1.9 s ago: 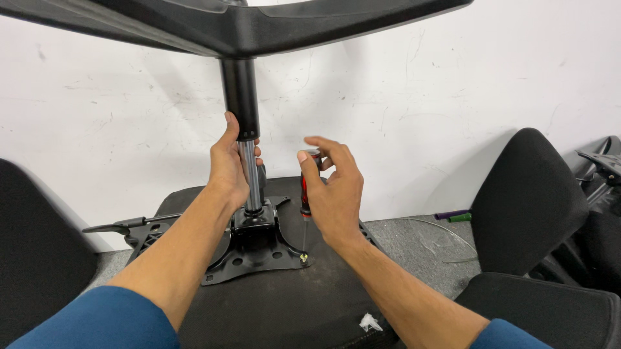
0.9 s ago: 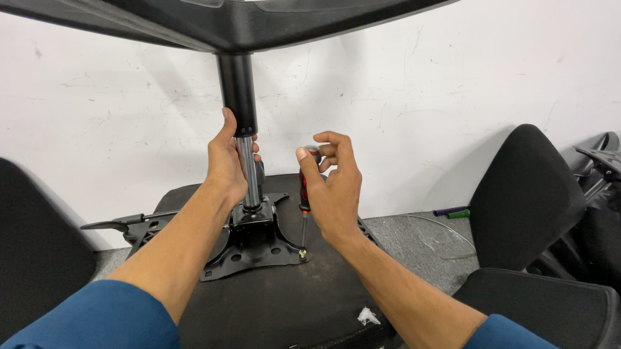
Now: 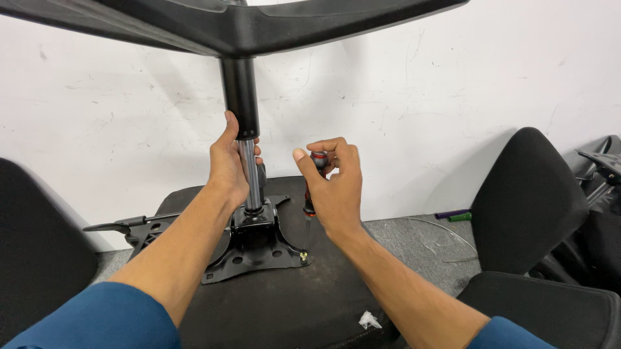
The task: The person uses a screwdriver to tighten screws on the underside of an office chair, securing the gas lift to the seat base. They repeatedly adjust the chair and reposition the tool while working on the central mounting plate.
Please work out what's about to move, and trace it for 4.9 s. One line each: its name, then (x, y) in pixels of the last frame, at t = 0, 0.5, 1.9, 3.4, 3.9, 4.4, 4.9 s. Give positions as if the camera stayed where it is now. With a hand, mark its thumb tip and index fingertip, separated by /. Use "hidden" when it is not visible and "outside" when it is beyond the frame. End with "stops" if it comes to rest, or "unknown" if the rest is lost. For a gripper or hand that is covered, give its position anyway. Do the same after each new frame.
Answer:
right hand: (300, 154)/(310, 152) (306, 152)/(313, 152) (319, 156)/(318, 149) (307, 152)/(305, 149) (311, 154)/(307, 147) (313, 153)/(314, 150) (312, 153)/(321, 145)

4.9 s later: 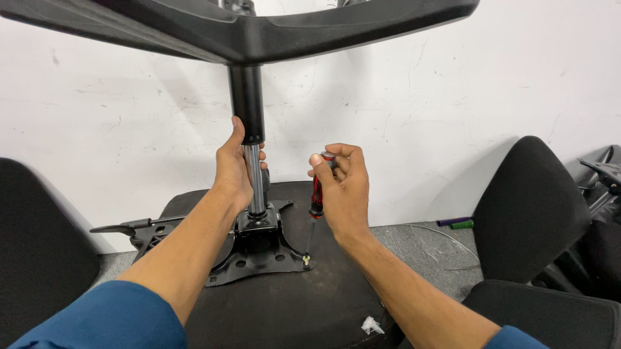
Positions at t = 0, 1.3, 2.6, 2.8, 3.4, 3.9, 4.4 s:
red and black screwdriver: (316, 205) (310, 204) (313, 204) (314, 204) (309, 201) stops
right hand: (316, 158)/(325, 151) (297, 161)/(309, 154) (327, 138)/(309, 155) (329, 138)/(313, 153) (320, 138)/(309, 152) (290, 151)/(294, 150) (295, 160)/(304, 148)

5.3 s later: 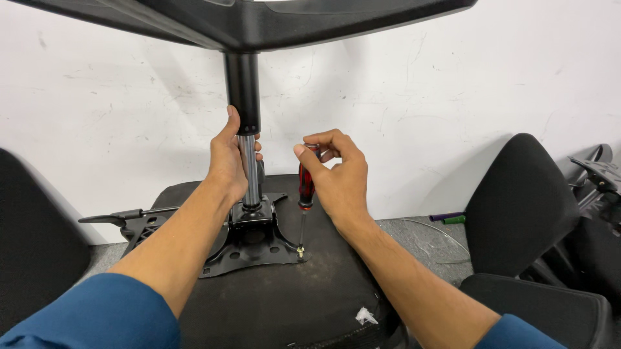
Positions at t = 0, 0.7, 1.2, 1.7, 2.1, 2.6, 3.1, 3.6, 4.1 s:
red and black screwdriver: (306, 196) (310, 198) (306, 197) (302, 197) (303, 197) (307, 196) (334, 180) (366, 236) (355, 242)
right hand: (299, 150)/(306, 145) (308, 152)/(310, 146) (302, 152)/(305, 145) (293, 155)/(297, 144) (294, 152)/(293, 143) (309, 155)/(303, 142) (324, 134)/(318, 119) (301, 257)/(322, 247) (302, 257)/(307, 252)

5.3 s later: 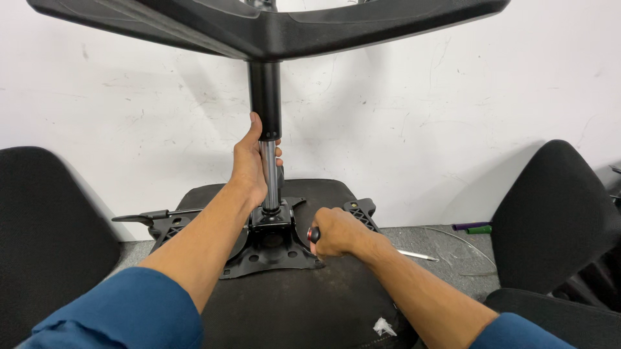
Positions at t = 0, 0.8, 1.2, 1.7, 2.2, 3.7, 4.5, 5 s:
red and black screwdriver: (372, 246) (364, 193) (469, 240) outside outside (355, 228) (348, 233) (331, 237)
brass screw: hidden (343, 207) (442, 259) outside hidden hidden hidden hidden
left hand: (251, 111)/(276, 143) (252, 114)/(278, 146) (247, 112)/(272, 135) (237, 110)/(261, 132) (235, 109)/(260, 133) (256, 123)/(282, 148) (226, 218)/(228, 235) (235, 234)/(231, 242)
right hand: (320, 250)/(321, 247) (348, 209)/(346, 212) (441, 253)/(441, 253) outside outside (349, 168)/(341, 180) (326, 202)/(328, 231) (326, 201)/(328, 227)

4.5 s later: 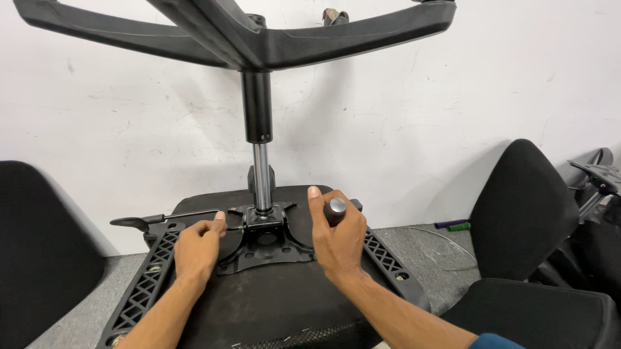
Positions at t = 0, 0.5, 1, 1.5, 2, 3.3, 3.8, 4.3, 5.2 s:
red and black screwdriver: (332, 211) (317, 215) (317, 232) (324, 230) (321, 223) outside outside outside hidden
left hand: (221, 214)/(223, 231) (230, 229)/(225, 238) (246, 215)/(233, 208) (276, 116)/(272, 123) (281, 127)/(272, 127) (392, 227)/(378, 215) (389, 226)/(376, 218) (374, 224)/(363, 223) (165, 210)/(139, 202)
right hand: (313, 191)/(315, 217) (313, 189)/(316, 213) (310, 212)/(314, 228) (303, 225)/(315, 226) (304, 232)/(309, 218) outside outside (585, 331)/(590, 323) (251, 185)/(286, 158)

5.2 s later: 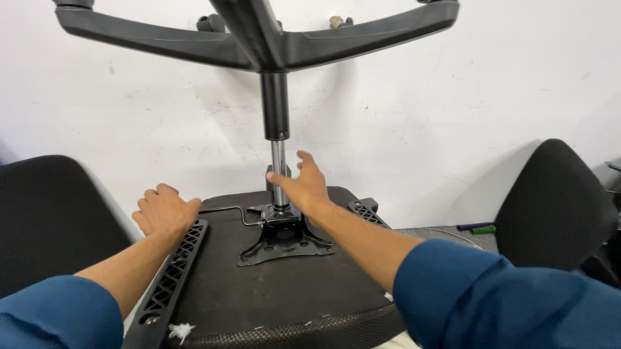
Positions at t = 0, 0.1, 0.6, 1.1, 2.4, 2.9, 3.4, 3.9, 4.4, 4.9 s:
black office chair with wheeled base and lattice armrests: (281, 214) (282, 213) (287, 206) stops
left hand: (195, 201)/(172, 194) (200, 208)/(183, 213) (205, 198)/(192, 197) (236, 205)/(221, 203) (256, 212)/(237, 202) (256, 218)/(236, 204) (253, 215)/(229, 199) (294, 210)/(268, 193) (352, 208)/(346, 212) (416, 215)/(407, 221)
right hand: (271, 177)/(302, 153) (261, 156)/(296, 136) (261, 123)/(279, 129) (266, 130)/(279, 128) (267, 131)/(281, 129) (264, 132)/(280, 132) (283, 154)/(303, 141) (316, 191)/(322, 191) (391, 180)/(390, 183) (564, 277)/(578, 278)

